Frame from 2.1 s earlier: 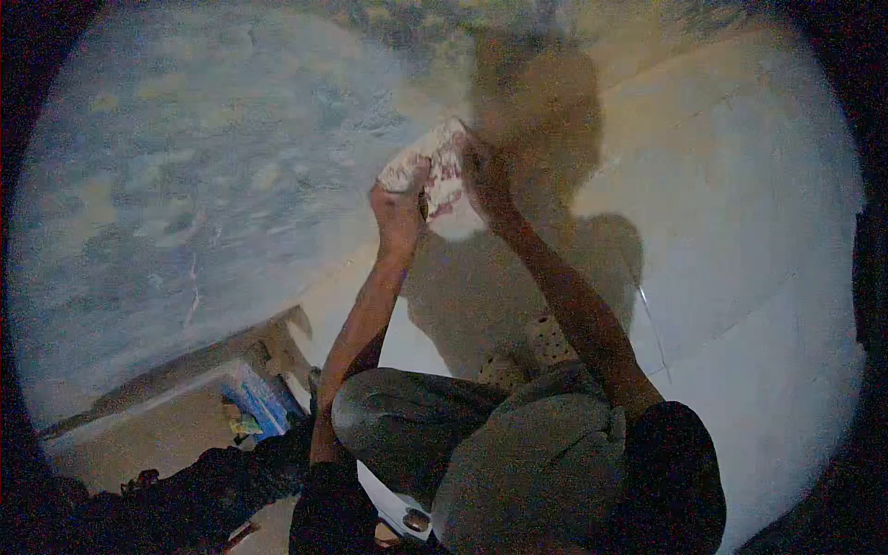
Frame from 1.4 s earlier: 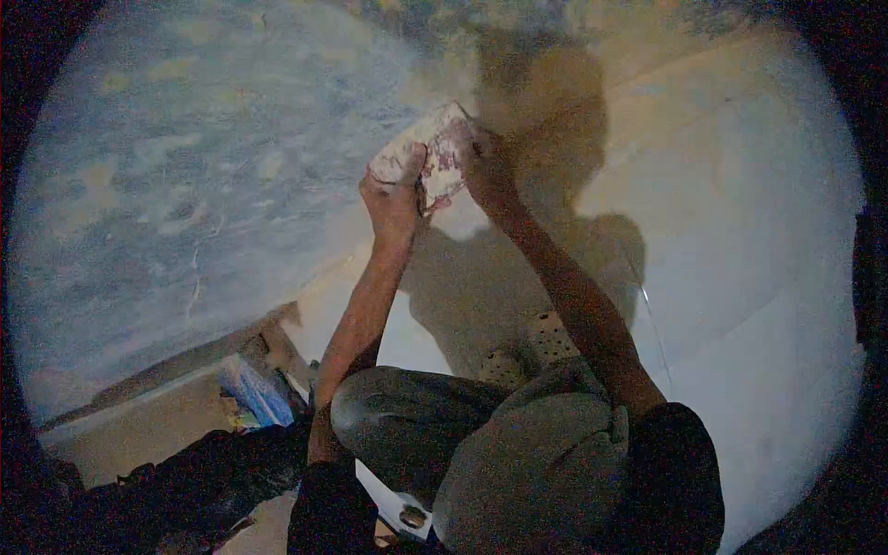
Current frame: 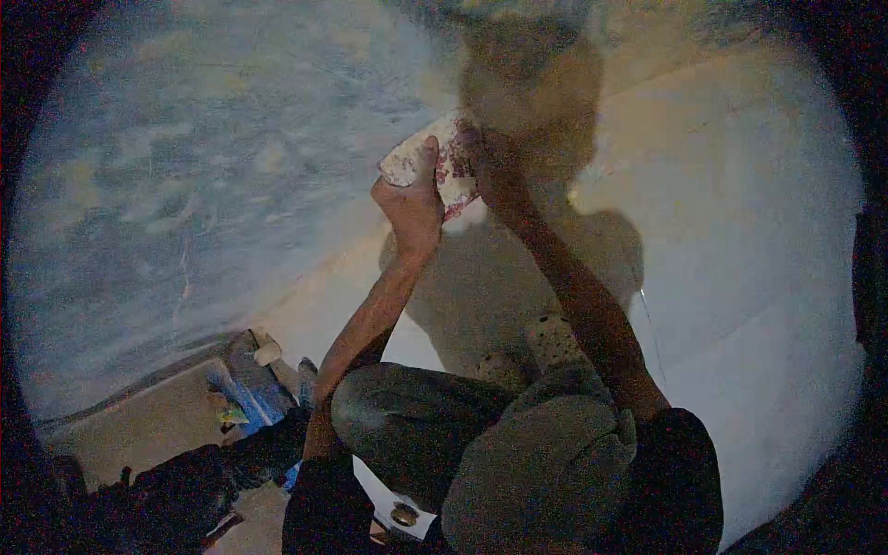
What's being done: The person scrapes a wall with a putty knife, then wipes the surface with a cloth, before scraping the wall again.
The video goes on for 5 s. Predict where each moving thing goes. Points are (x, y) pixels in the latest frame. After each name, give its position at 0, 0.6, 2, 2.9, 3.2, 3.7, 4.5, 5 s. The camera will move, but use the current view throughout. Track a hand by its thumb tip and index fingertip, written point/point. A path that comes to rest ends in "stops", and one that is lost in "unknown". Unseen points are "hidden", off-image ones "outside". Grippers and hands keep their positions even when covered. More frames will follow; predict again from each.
wide plaster-stained putty knife: (440, 160) (446, 147) (457, 120) (455, 122) (457, 87) (478, 199) (512, 171) (521, 165)
left hand: (428, 143)/(433, 159) (437, 137)/(438, 155) (442, 102)/(445, 126) (446, 104)/(447, 122) (450, 59)/(447, 86) (457, 183)/(465, 183) (547, 191)/(533, 204) (548, 176)/(531, 191)
right hand: (459, 145)/(454, 155) (472, 121)/(471, 143) (476, 86)/(469, 106) (474, 93)/(469, 85) (472, 66)/(466, 61) (501, 170)/(494, 175) (533, 156)/(505, 163) (544, 165)/(527, 145)

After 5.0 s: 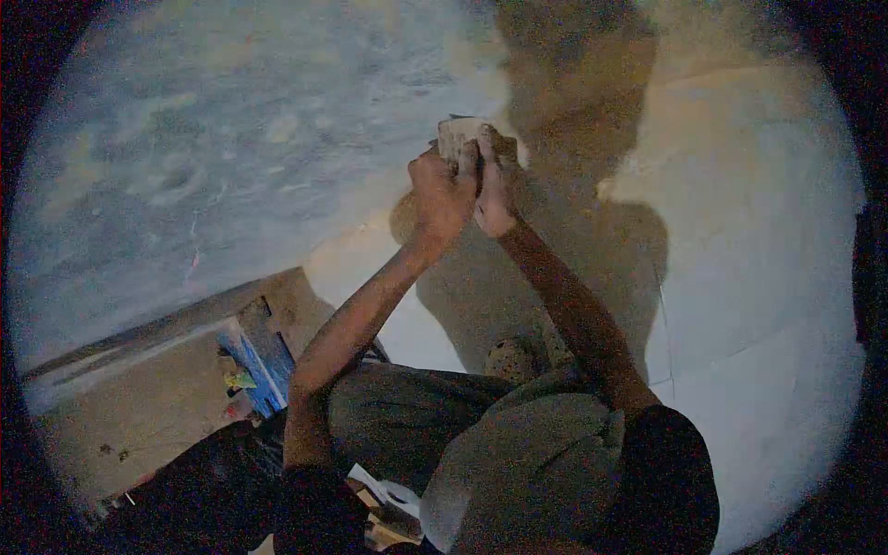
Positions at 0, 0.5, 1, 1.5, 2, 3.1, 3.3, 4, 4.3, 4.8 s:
wide plaster-stained putty knife: (463, 143) (416, 147) (461, 155) (486, 134) (461, 163) (468, 170) (466, 171) (472, 182) stops
left hand: (480, 151)/(470, 164) (420, 153)/(420, 164) (471, 160)/(469, 171) (488, 149)/(482, 159) (469, 170)/(468, 181) (460, 167)/(457, 172) (461, 168)/(454, 173) (464, 170)/(474, 172) (465, 172)/(478, 172) (465, 177)/(485, 176)
right hand: (485, 143)/(478, 127) (443, 135)/(428, 145) (491, 138)/(471, 149) (518, 131)/(508, 125) (487, 150)/(476, 151) (491, 155)/(492, 146) (489, 156)/(492, 144) (491, 168)/(496, 146) (487, 162)/(496, 143) (486, 158)/(498, 153)

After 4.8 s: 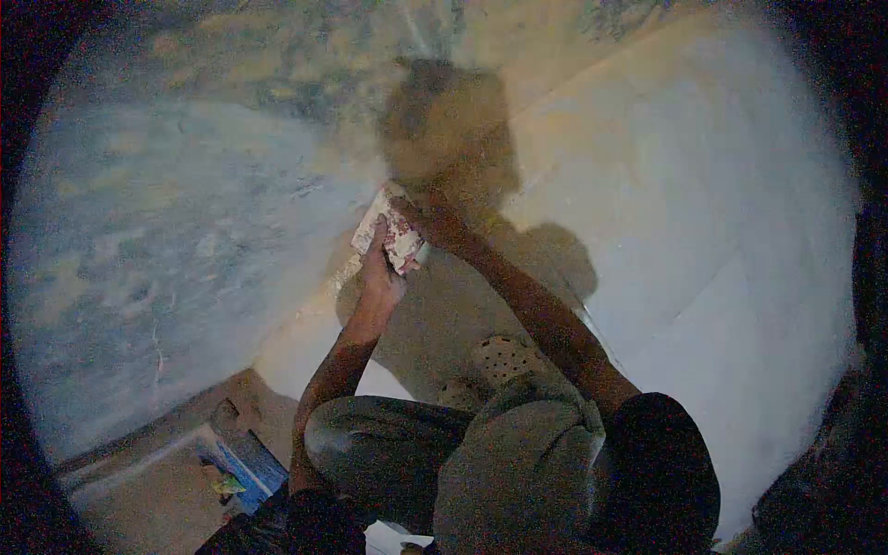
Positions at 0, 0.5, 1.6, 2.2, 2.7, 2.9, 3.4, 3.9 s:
wide plaster-stained putty knife: (393, 232) (397, 229) (393, 226) (391, 237) (403, 235) (374, 218) (385, 275) (311, 247)
left hand: (384, 223)/(402, 219) (385, 222)/(400, 219) (402, 239)/(397, 229) (370, 240)/(392, 231) (397, 227)/(388, 211) (376, 214)/(372, 221) (356, 263)/(366, 259) (329, 334)/(341, 325)
right hand: (399, 203)/(410, 196) (397, 206)/(401, 197) (397, 209)/(398, 195) (409, 224)/(408, 206) (438, 260)/(441, 232) (446, 255)/(445, 219) (418, 289)/(402, 277) (312, 264)/(309, 262)

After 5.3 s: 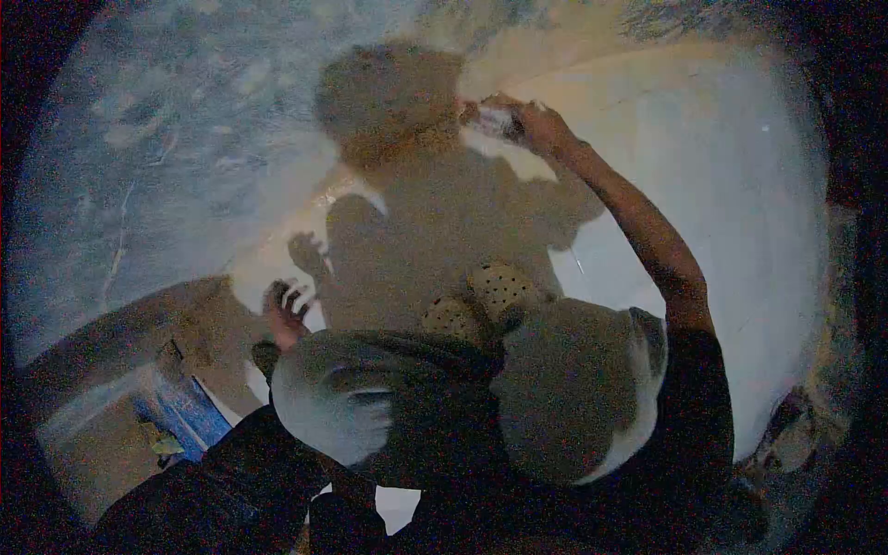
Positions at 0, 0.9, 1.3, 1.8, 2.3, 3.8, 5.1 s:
wide plaster-stained putty knife: (490, 119) (324, 206) (421, 141) (533, 97) (538, 101) (562, 115) (636, 161)
left hand: (269, 295)/(279, 282) (279, 327)/(297, 315) (261, 349)/(287, 324) (265, 373)/(294, 340) (266, 390)/(276, 351) (147, 476)/(177, 416) (704, 380)/(709, 264)
right hand: (508, 131)/(498, 111) (333, 230)/(318, 221) (422, 158)/(416, 136) (523, 104)/(535, 87) (524, 113)/(533, 95) (567, 150)/(565, 147) (605, 218)/(614, 173)

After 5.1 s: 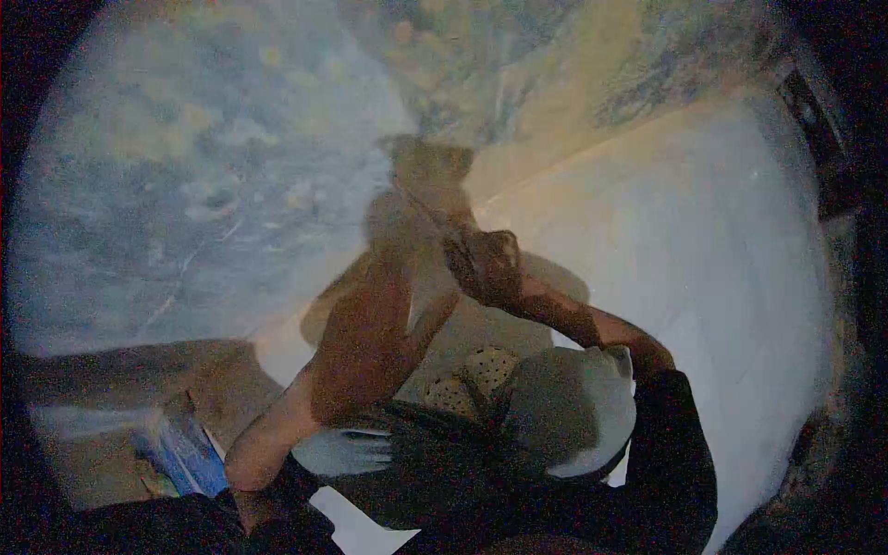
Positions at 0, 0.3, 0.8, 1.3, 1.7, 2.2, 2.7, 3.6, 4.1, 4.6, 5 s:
wide plaster-stained putty knife: (423, 216) (406, 216) (390, 211) (483, 138) (480, 133) (489, 135) (494, 135) (472, 150) (480, 146) (487, 136) (533, 108)
left hand: (441, 306)/(416, 245) (439, 225)/(403, 197) (371, 228)/(381, 221) (374, 261)/(385, 259) (354, 267)/(373, 269) (357, 265)/(372, 271) (376, 256)/(388, 261) (358, 266)/(371, 267) (347, 263)/(369, 259) (366, 264)/(383, 264) (353, 261)/(367, 260)
right hand: (453, 256)/(454, 229) (435, 277)/(436, 251) (416, 262)/(396, 261) (502, 146)/(486, 139) (493, 138)/(482, 140) (500, 141)/(491, 136) (502, 143)/(491, 142) (490, 152)/(478, 153) (497, 139)/(486, 136) (494, 142)/(487, 134) (553, 117)/(540, 111)

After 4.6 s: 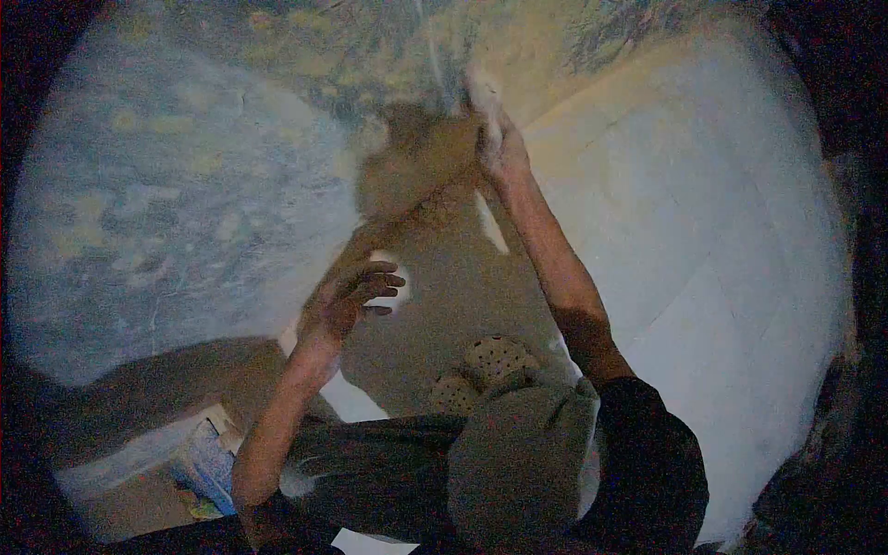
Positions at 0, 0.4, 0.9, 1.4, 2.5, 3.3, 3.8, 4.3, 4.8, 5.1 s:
wide plaster-stained putty knife: (484, 101) (533, 65) (503, 126) (523, 95) (512, 113) (515, 138) (513, 125) (517, 126) (518, 139) (516, 145)
left hand: (374, 280)/(393, 269) (358, 274)/(374, 266) (377, 295)/(392, 283) (377, 281)/(390, 275) (368, 285)/(385, 277) (480, 228)/(476, 203) (521, 147)/(502, 132) (523, 144)/(496, 119) (514, 149)/(487, 129) (508, 142)/(486, 121)
right hand: (493, 107)/(484, 99) (558, 73)/(542, 68) (523, 132)/(507, 137) (533, 104)/(526, 101) (522, 127)/(510, 127) (542, 143)/(525, 146) (515, 160)/(510, 140) (505, 152)/(507, 130) (542, 152)/(534, 150) (543, 153)/(535, 150)

